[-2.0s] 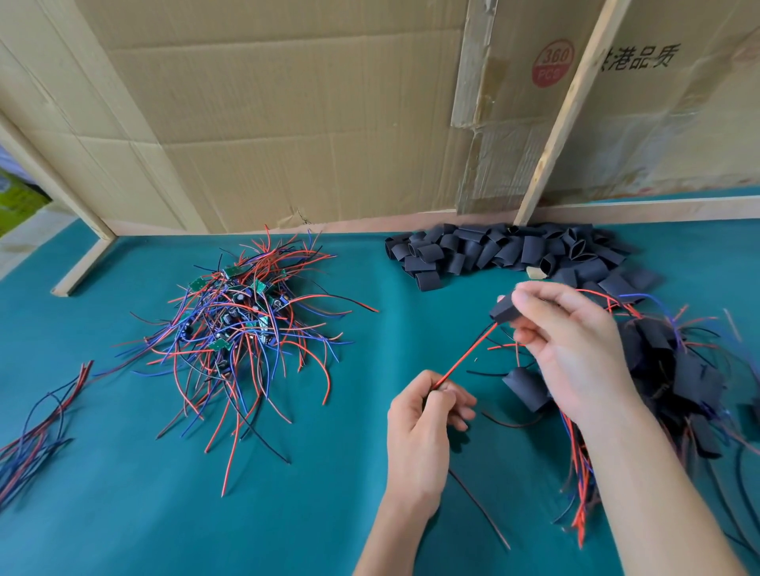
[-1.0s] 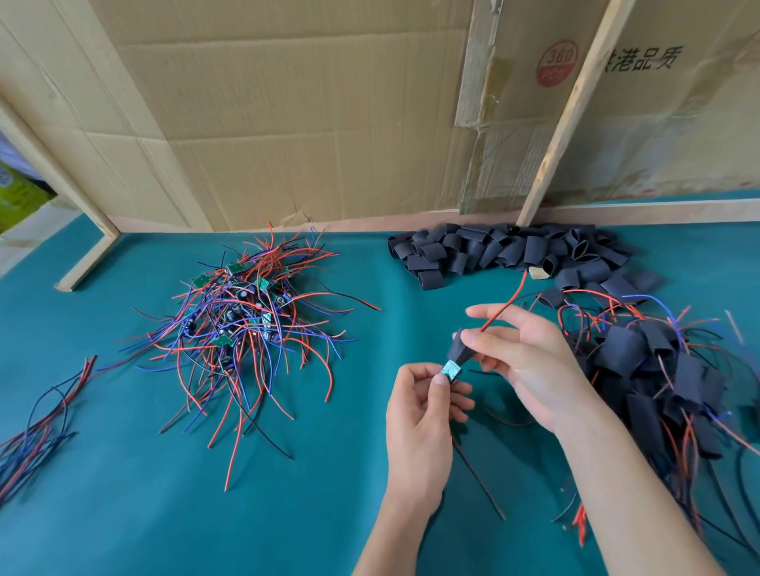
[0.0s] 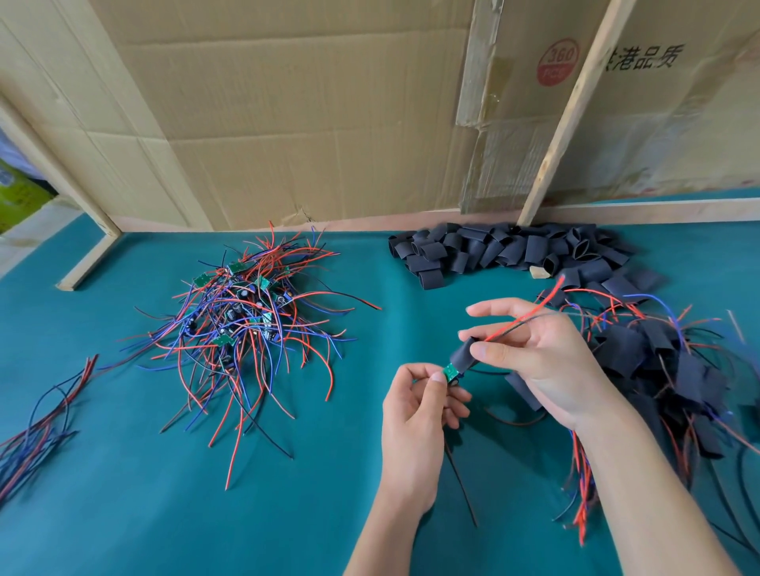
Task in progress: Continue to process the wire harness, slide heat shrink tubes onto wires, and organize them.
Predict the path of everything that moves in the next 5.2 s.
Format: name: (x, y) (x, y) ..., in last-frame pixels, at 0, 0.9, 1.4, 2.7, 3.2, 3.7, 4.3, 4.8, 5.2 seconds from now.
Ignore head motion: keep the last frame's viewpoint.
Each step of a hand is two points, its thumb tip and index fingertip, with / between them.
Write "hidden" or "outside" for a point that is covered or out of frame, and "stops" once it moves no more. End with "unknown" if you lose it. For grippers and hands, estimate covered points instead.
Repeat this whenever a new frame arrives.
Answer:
wire harness with small circuit board: (452, 372) (452, 371) (451, 367) (640, 346) hidden hidden hidden hidden hidden
black heat shrink tube: (464, 356) (461, 362) (459, 360) (636, 343) hidden hidden hidden hidden hidden
wire harness with small circuit board: hidden hidden hidden hidden hidden (324, 290) (419, 392) (429, 392) (437, 399)
black heat shrink tube: hidden hidden hidden hidden hidden hidden (420, 285) (438, 278) (446, 346)
left hand: (435, 375)/(444, 384) (437, 374)/(445, 384) (442, 379)/(438, 370) (458, 390)/(463, 395) (453, 401)/(462, 395) (443, 395)/(455, 394) (420, 389)/(442, 388) (433, 375)/(445, 362) (442, 373)/(455, 352)
right hand: (475, 349)/(471, 312) (477, 358)/(467, 320) (472, 348)/(461, 327) (593, 310)/(578, 310) (344, 301)/(351, 299) (344, 287)/(354, 303) (444, 342)/(449, 354) (430, 282)/(450, 273) (451, 349)/(438, 343)

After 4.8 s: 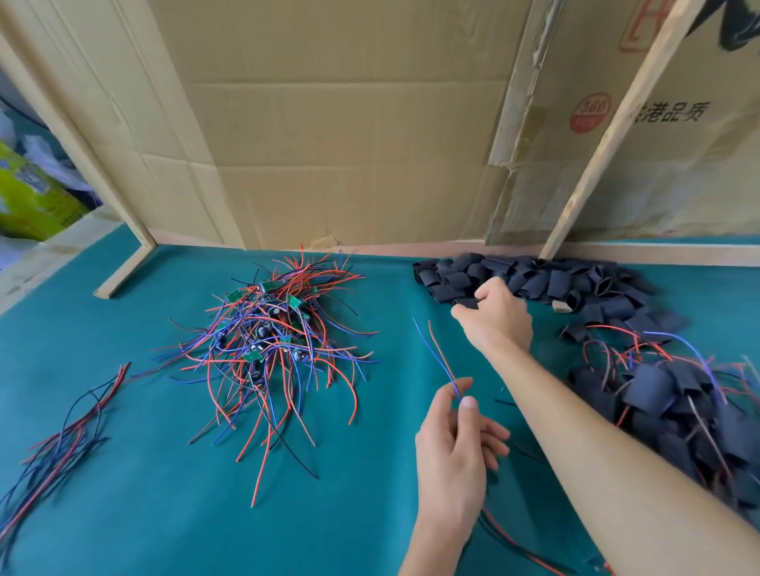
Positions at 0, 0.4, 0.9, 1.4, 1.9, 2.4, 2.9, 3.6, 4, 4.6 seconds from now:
wire harness with small circuit board: (462, 416) (472, 423) (480, 419) (490, 431) (502, 435) (495, 434) (495, 435) (489, 426) (500, 411) (502, 412)
black heat shrink tube: (467, 304) (483, 371) (501, 385) (575, 341) (594, 334) (591, 341) (581, 340) (501, 400) (533, 373) (514, 385)
left hand: (466, 399)/(478, 386) (476, 398)/(492, 377) (479, 404)/(504, 389) (496, 418)/(520, 410) (506, 424)/(535, 422) (502, 424)/(529, 423) (500, 425)/(526, 424) (491, 422)/(511, 412) (499, 426)/(504, 419) (500, 423)/(499, 403)
right hand: (458, 308)/(478, 299) (485, 374)/(473, 367) (490, 402)/(483, 375) (585, 333)/(555, 334) (604, 319)/(598, 333) (611, 327)/(581, 332) (591, 334)/(577, 334) (487, 401)/(488, 403) (520, 362)/(524, 372) (487, 376)/(508, 392)

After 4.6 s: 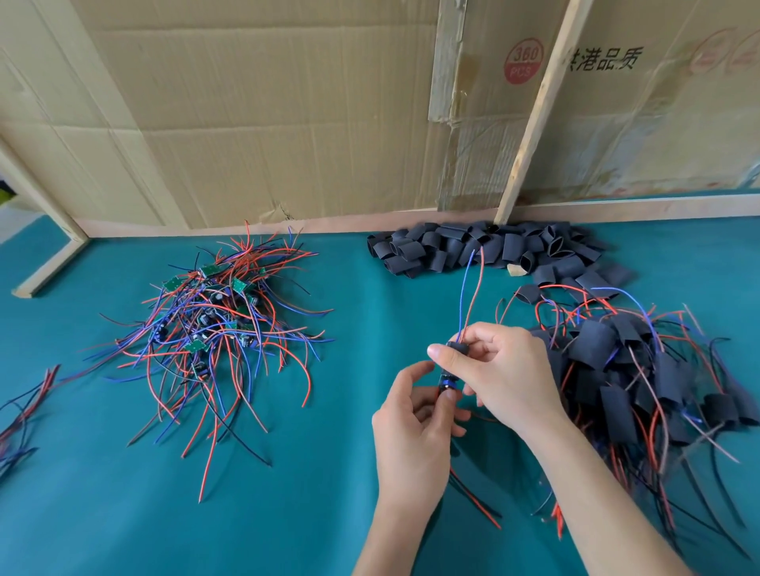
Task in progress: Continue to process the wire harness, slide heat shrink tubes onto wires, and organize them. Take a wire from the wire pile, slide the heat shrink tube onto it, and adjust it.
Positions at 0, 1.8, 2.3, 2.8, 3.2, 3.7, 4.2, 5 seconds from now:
wire harness with small circuit board: hidden hidden hidden hidden (337, 343) (365, 367) (423, 422) (427, 420)
wire harness with small circuit board: hidden hidden hidden hidden (355, 345) (352, 376) stops
wire harness with small circuit board: hidden hidden (254, 338) (305, 307) (321, 323) stops
right hand: (432, 346)/(453, 361) (649, 232)/(705, 289) (299, 344)/(307, 329) (371, 321)/(383, 324) (416, 363)/(416, 373) (458, 373)/(456, 376) (449, 564)/(449, 566) (415, 269)/(408, 257)

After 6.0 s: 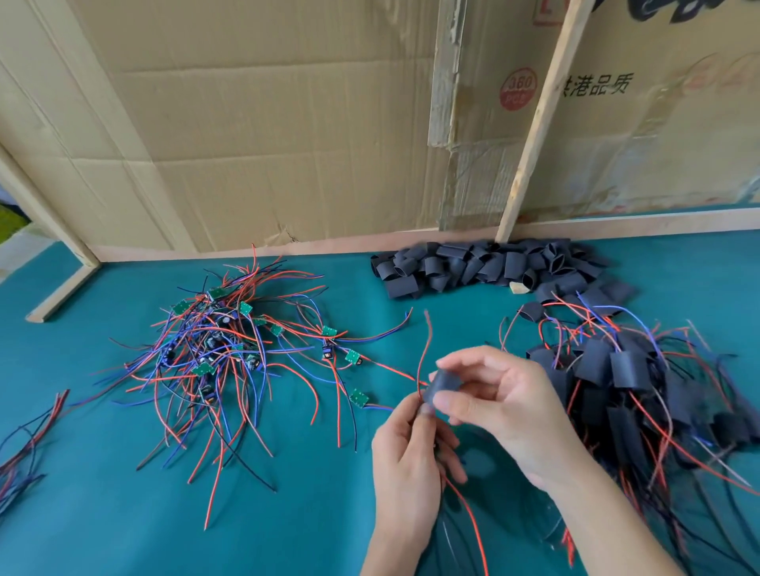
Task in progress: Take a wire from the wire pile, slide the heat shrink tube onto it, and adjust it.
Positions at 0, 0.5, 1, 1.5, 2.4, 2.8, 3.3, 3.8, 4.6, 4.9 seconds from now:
wire harness with small circuit board: (435, 449) (438, 454) (435, 452) (435, 453) (444, 452) (446, 449) (472, 413) (462, 413) (468, 411) (466, 408)
black heat shrink tube: (443, 387) (479, 448) (484, 417) (430, 411) (539, 333) (492, 362) (496, 370) (466, 385) (471, 393) (469, 392)
left hand: (429, 408)/(451, 422) (427, 409)/(452, 405) (425, 407)/(451, 405) (428, 411)/(449, 425) (440, 412)/(466, 408) (442, 410)/(473, 407) (465, 422)/(471, 415) (461, 424)/(466, 421) (461, 422)/(441, 408) (455, 411)/(451, 409)
right hand: (432, 407)/(439, 367) (459, 404)/(459, 390) (470, 431)/(464, 414) (435, 408)/(428, 403) (551, 320)/(560, 328) (491, 352)/(518, 333) (490, 359)/(511, 347) (443, 389)/(467, 374) (448, 400)/(468, 388) (446, 388)/(465, 389)

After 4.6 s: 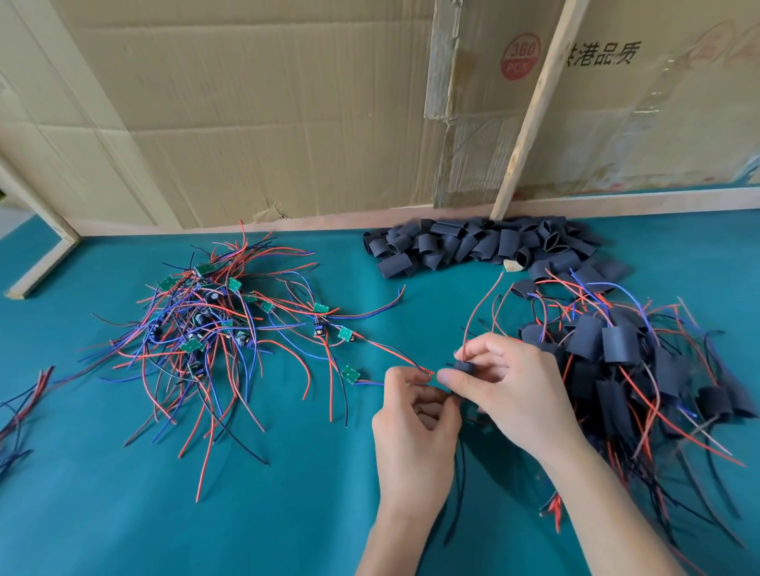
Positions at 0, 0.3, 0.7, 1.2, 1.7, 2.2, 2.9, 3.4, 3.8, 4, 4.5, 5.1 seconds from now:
wire harness with small circuit board: (458, 387) (456, 384) (442, 377) (451, 388) (455, 385) (516, 327) hidden hidden hidden hidden hidden hidden
black heat shrink tube: (462, 369) (460, 368) (443, 366) (449, 381) (452, 378) (517, 322) hidden hidden hidden hidden hidden hidden
wire harness with small circuit board: (346, 334) (346, 334) (346, 334) (346, 334) (346, 334) (346, 334) (338, 344) (372, 338) (385, 413) (386, 411) (388, 405) (392, 406)
black heat shrink tube: hidden hidden hidden hidden hidden hidden hidden hidden hidden (383, 269) (400, 268) (423, 385)
left hand: (452, 398)/(432, 384) (446, 387)/(442, 385) (426, 382)/(444, 393) (447, 406)/(447, 359) (451, 403)/(455, 370) (422, 396)/(429, 377) (369, 397)/(370, 400) (368, 384)/(396, 379) (389, 390)/(414, 399) (388, 388)/(415, 399) (392, 384)/(418, 401) (389, 383)/(415, 374)
right hand: (439, 377)/(459, 365) (437, 364)/(456, 366) (441, 397)/(440, 349) (458, 409)/(437, 373) (455, 406)/(451, 367) (501, 342)/(509, 316) (353, 371)/(369, 371) (407, 354)/(420, 364) (427, 477)/(424, 462) (402, 294)/(396, 291) (396, 288)/(396, 269) (423, 364)/(440, 375)

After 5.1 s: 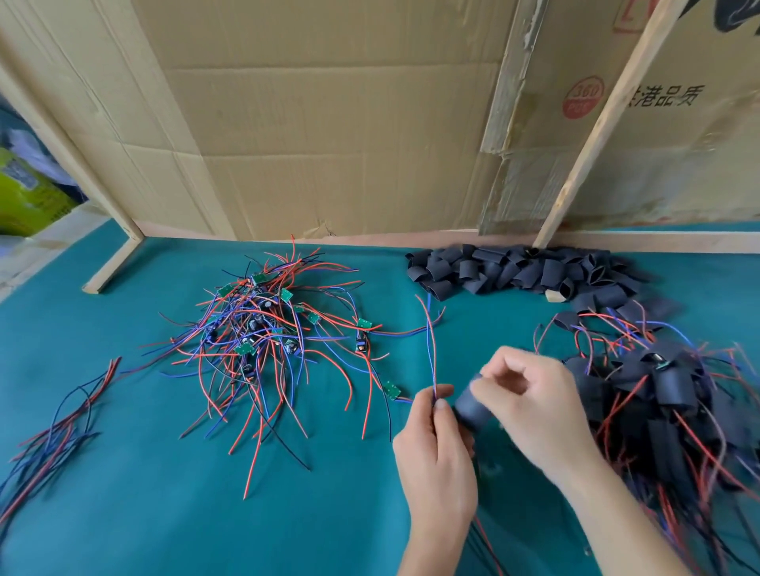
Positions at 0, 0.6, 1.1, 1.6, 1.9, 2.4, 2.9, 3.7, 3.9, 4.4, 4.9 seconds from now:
wire harness with small circuit board: (439, 425) (459, 423) (462, 424) (469, 431) (485, 414) (482, 411) (522, 373) hidden hidden hidden hidden
black heat shrink tube: (473, 406) (570, 322) (518, 324) (504, 378) (508, 378) (488, 398) (523, 368) hidden hidden hidden hidden
wire harness with small circuit board: (392, 390) (392, 390) (392, 390) (392, 390) (392, 390) (392, 390) (392, 390) (409, 386) (427, 389) (447, 404) (442, 417)
left hand: (435, 402)/(463, 395) (467, 415)/(492, 412) (469, 419)/(493, 413) (488, 420)/(489, 402) (491, 420)/(484, 418) (469, 418)/(476, 407) (479, 405)/(477, 415) (407, 409)/(409, 401) (420, 408)/(423, 401) (451, 401)/(464, 407) (440, 409)/(447, 404)
right hand: (473, 386)/(490, 398) (576, 310)/(612, 312) (519, 309)/(555, 306) (501, 366)/(517, 357) (508, 368)/(521, 361) (480, 384)/(489, 381) (521, 367)/(509, 357) (407, 400)/(389, 390) (427, 397)/(430, 387) (469, 415)/(457, 413) (471, 304)/(453, 279)

